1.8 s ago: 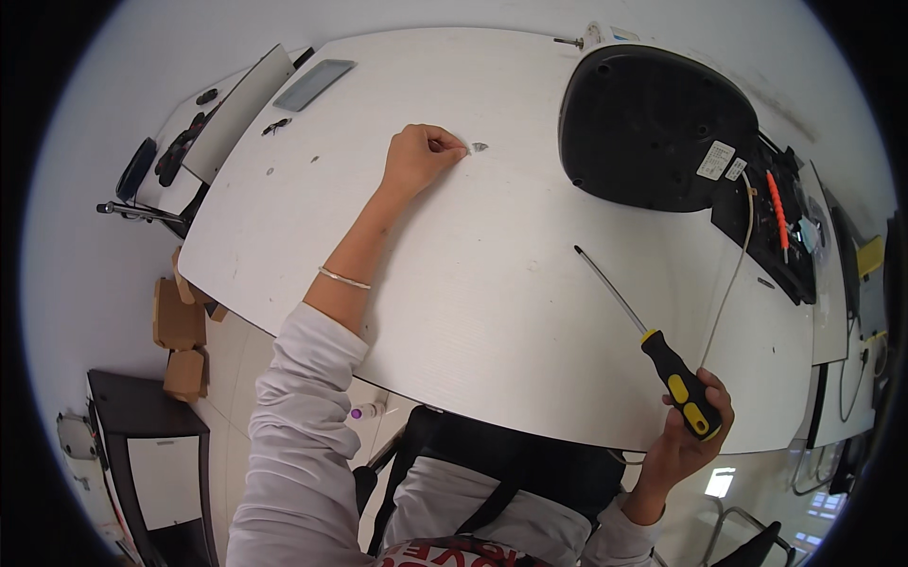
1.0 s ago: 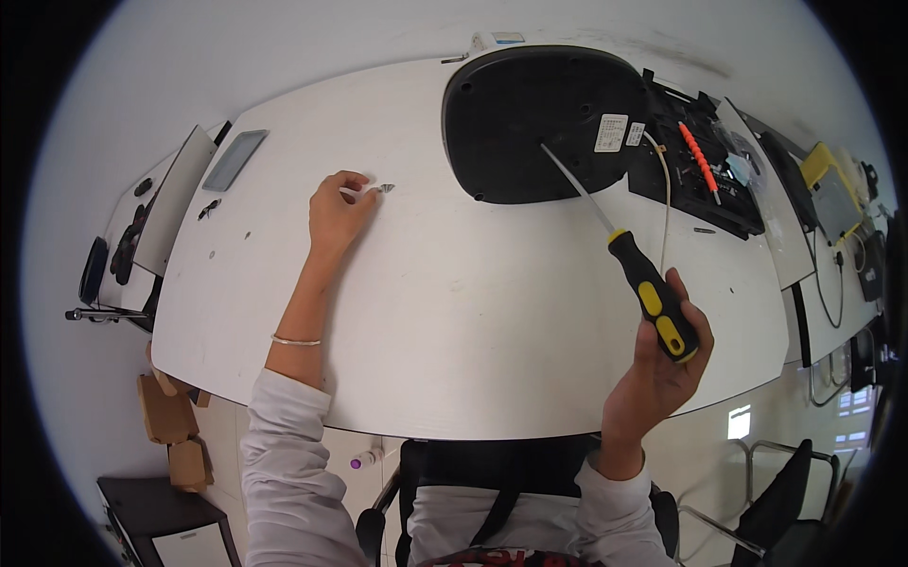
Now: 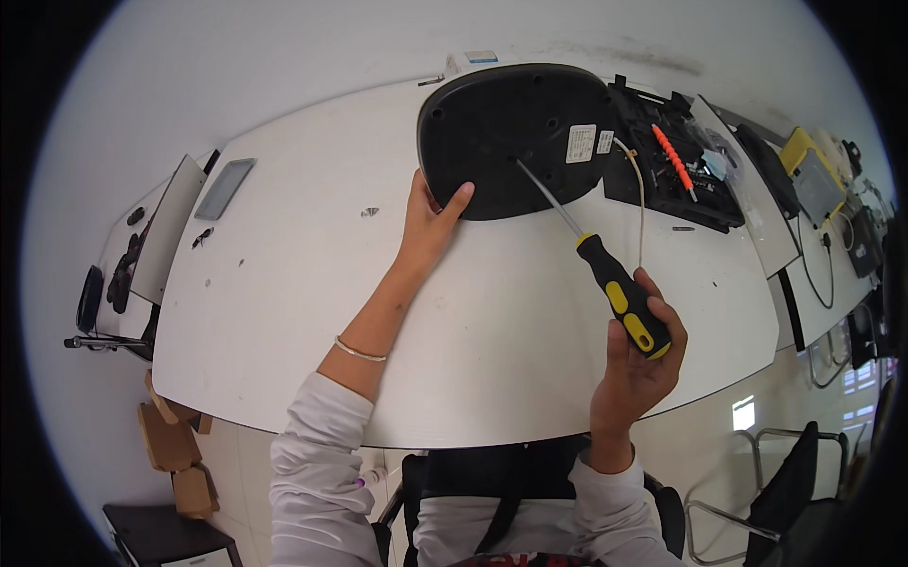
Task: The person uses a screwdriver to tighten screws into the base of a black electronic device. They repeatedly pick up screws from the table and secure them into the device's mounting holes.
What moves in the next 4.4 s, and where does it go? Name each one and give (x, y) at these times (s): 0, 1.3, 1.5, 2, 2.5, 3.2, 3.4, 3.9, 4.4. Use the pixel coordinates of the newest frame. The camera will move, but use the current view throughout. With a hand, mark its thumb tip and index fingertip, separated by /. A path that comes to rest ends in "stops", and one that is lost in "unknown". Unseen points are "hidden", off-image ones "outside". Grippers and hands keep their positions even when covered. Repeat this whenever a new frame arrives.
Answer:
black and yellow screwdriver: (599, 258) (519, 216) (509, 218) (500, 222) (506, 212) (495, 202) (497, 208) (506, 212) (532, 220)
black electronic device: (514, 142) (491, 117) (486, 114) (489, 115) (485, 112) (492, 117) (489, 114) (496, 116) (507, 128)
left hand: (474, 183)/(452, 166) (436, 154)/(441, 156) (430, 150)/(437, 153) (431, 152)/(437, 156) (428, 152)/(436, 155) (435, 154)/(440, 158) (434, 151)/(440, 156) (438, 154)/(443, 159) (455, 167)/(453, 164)
right hand: (612, 320)/(649, 296) (488, 274)/(531, 231) (484, 277)/(526, 236) (470, 284)/(490, 247) (493, 275)/(510, 245) (489, 266)/(505, 225) (498, 264)/(523, 209) (509, 288)/(520, 263) (541, 290)/(559, 267)

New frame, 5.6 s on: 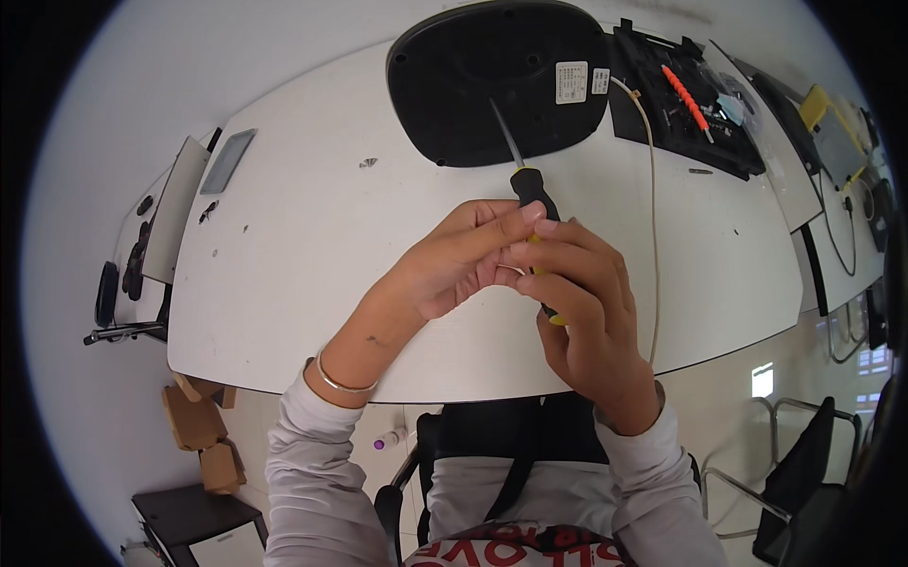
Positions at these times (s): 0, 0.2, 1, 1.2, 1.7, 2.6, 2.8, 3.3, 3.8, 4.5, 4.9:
black and yellow screwdriver: (533, 200) (532, 203) (523, 194) (530, 197) (514, 197) (533, 203) (542, 197) (533, 200) (539, 195) (539, 207) (532, 212)
left hand: (526, 188)/(536, 238) (516, 196)/(538, 227) (503, 188)/(555, 197) (505, 190)/(543, 214) (497, 191)/(536, 207) (504, 194)/(560, 202) (508, 188)/(559, 210) (522, 202)/(559, 209) (524, 211)/(564, 211) (522, 205)/(567, 205) (516, 195)/(563, 189)
right hand: (523, 292)/(516, 276) (516, 286)/(539, 262) (529, 303)/(514, 301) (509, 295)/(509, 280) (499, 296)/(500, 273) (537, 286)/(530, 258) (540, 284)/(530, 258) (530, 290)/(520, 280) (544, 286)/(532, 273) (537, 287)/(551, 260) (522, 288)/(556, 252)

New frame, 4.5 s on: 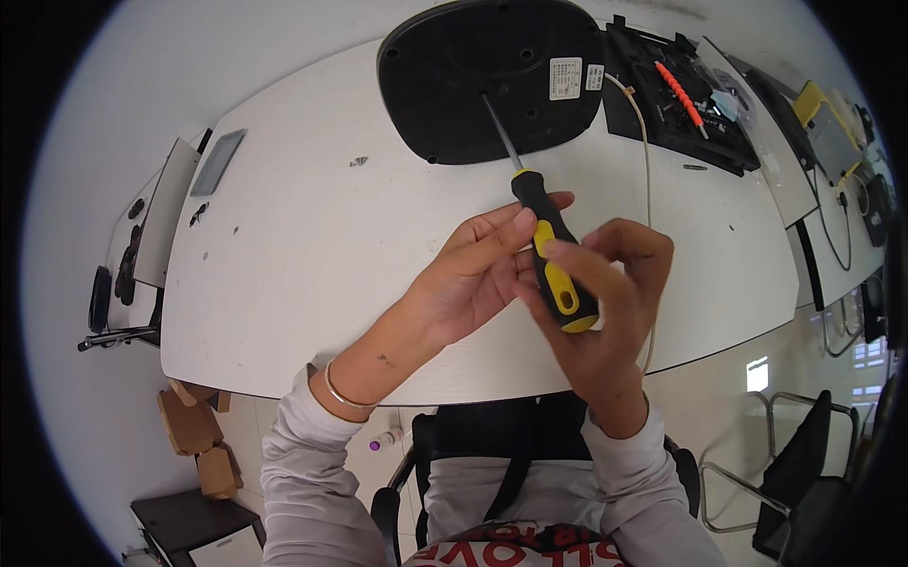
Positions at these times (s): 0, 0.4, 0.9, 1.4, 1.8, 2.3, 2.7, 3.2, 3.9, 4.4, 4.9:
left hand: (519, 204)/(564, 203) (514, 193)/(560, 187) (510, 194)/(545, 178) (494, 183)/(530, 174) (496, 184)/(534, 175) (497, 185)/(536, 175) (492, 185)/(532, 176) (490, 186)/(530, 176) (490, 185)/(530, 175) (498, 187)/(532, 174) (501, 190)/(532, 174)
right hand: (535, 288)/(550, 260) (519, 288)/(556, 252) (541, 295)/(537, 279) stops

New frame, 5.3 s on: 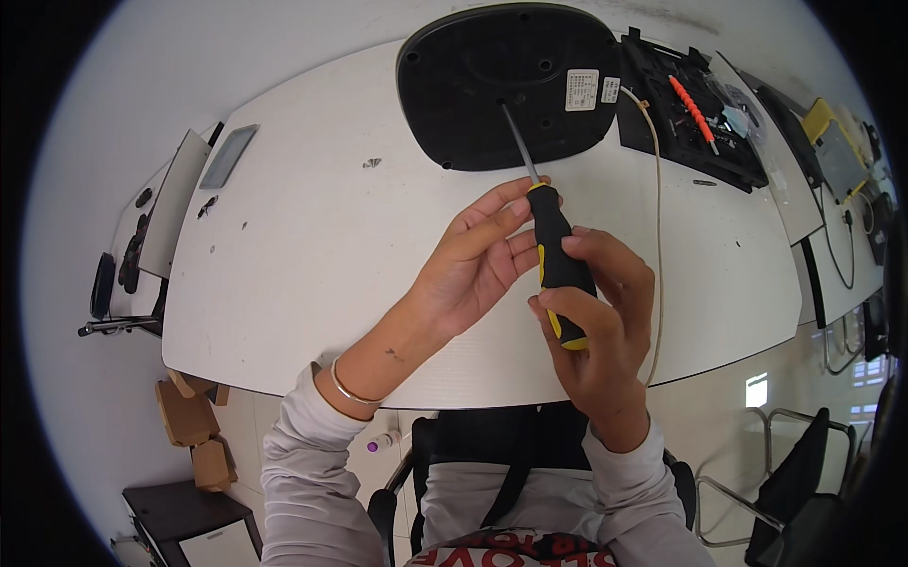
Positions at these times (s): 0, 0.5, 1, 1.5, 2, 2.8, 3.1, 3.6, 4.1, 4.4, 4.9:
black and yellow screwdriver: (549, 217) (547, 213) (543, 208) (523, 226) (539, 218) (553, 213) (553, 217) (567, 226) (585, 295) (603, 284) (640, 272)
small silver screw: hidden hidden hidden hidden hidden hidden hidden (499, 103) (461, 172) (477, 171) (370, 183)
left hand: (512, 198)/(542, 182) (503, 189)/(546, 177) (504, 189)/(545, 173) (506, 192)/(546, 192) (508, 193)/(556, 195) (524, 217)/(566, 192) (520, 222)/(568, 196) (507, 192)/(550, 180) (453, 159)/(470, 162) (460, 160)/(468, 163) (372, 187)/(366, 186)
right hand: (537, 304)/(545, 290) (536, 300)/(531, 289) (531, 299)/(524, 284) (537, 297)/(534, 265) (518, 307)/(540, 293) (537, 301)/(550, 288) (533, 298)/(595, 274) (554, 311)/(574, 302) (582, 373)/(628, 377) (615, 355)/(663, 352) (671, 335)/(697, 319)

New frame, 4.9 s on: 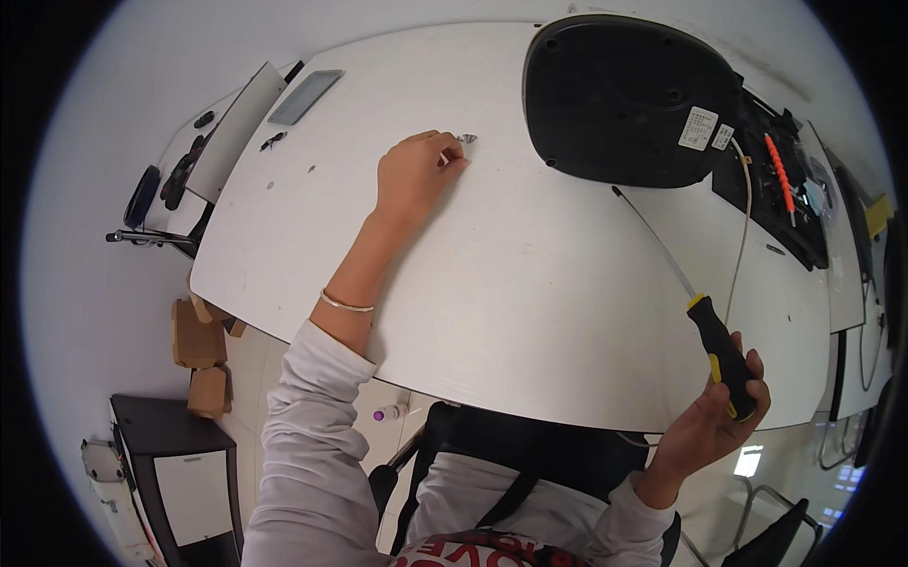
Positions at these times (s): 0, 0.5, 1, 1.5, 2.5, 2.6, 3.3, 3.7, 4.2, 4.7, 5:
black and yellow screwdriver: (708, 323) (690, 330) (686, 330) (680, 326) (719, 299) (720, 296) (698, 269) (698, 267) (725, 233) (730, 220) (731, 224)
black electronic device: (629, 102) (629, 102) (629, 102) (629, 102) (629, 102) (629, 102) (629, 102) (629, 102) (629, 75) stops
left hand: (459, 163)/(454, 159) (452, 168)/(455, 148) (445, 162)/(445, 157) (447, 146)/(446, 141) (452, 154)/(448, 134) (452, 154)/(448, 134) (452, 153)/(450, 129) (551, 155)/(531, 127) (557, 114)/(552, 118) (555, 111)/(559, 123) (557, 111)/(559, 123)
right hand: (720, 391)/(745, 382) (703, 395)/(729, 379) (700, 389)/(728, 382) (699, 390)/(724, 374) (727, 362)/(750, 359) (729, 358)/(752, 355) (675, 322)/(707, 320) (673, 332)/(725, 314) (705, 283)/(758, 255) (717, 271)/(770, 258) (720, 273)/(769, 265)

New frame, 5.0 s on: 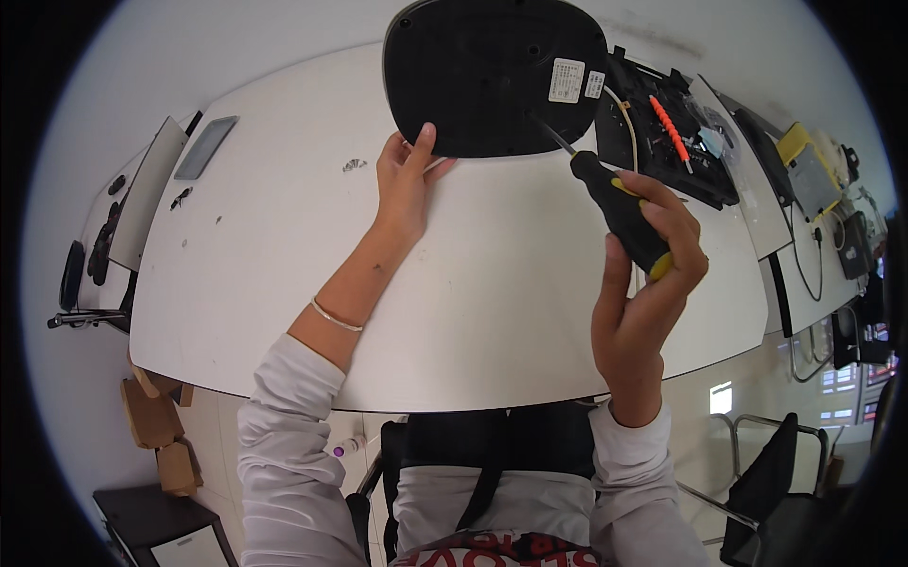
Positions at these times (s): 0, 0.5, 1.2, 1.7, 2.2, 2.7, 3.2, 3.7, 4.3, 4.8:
black and yellow screwdriver: (599, 183) (589, 178) (574, 186) (582, 183) (585, 178) (580, 175) (575, 196) (542, 223) (519, 236) (523, 234)
black electronic device: (494, 77) (491, 77) (481, 71) (479, 69) (479, 73) (479, 75) (468, 83) (470, 98) (507, 95) (507, 95)
left hand: (429, 121)/(435, 132) (424, 122)/(429, 130) (407, 125)/(414, 128) (405, 124)/(414, 126) (408, 126)/(420, 127) (409, 127)/(421, 130) (399, 142)/(380, 144) (408, 147)/(399, 147) (481, 218)/(480, 252) (493, 222)/(521, 249)
right hand: (601, 230)/(643, 208) (578, 234)/(591, 211) (554, 252)/(563, 233) (551, 249)/(583, 218) (567, 242)/(575, 216) (567, 238)/(576, 197) (545, 271)/(565, 234) (522, 310)/(532, 292) (518, 324)/(526, 318) (504, 329)/(534, 291)

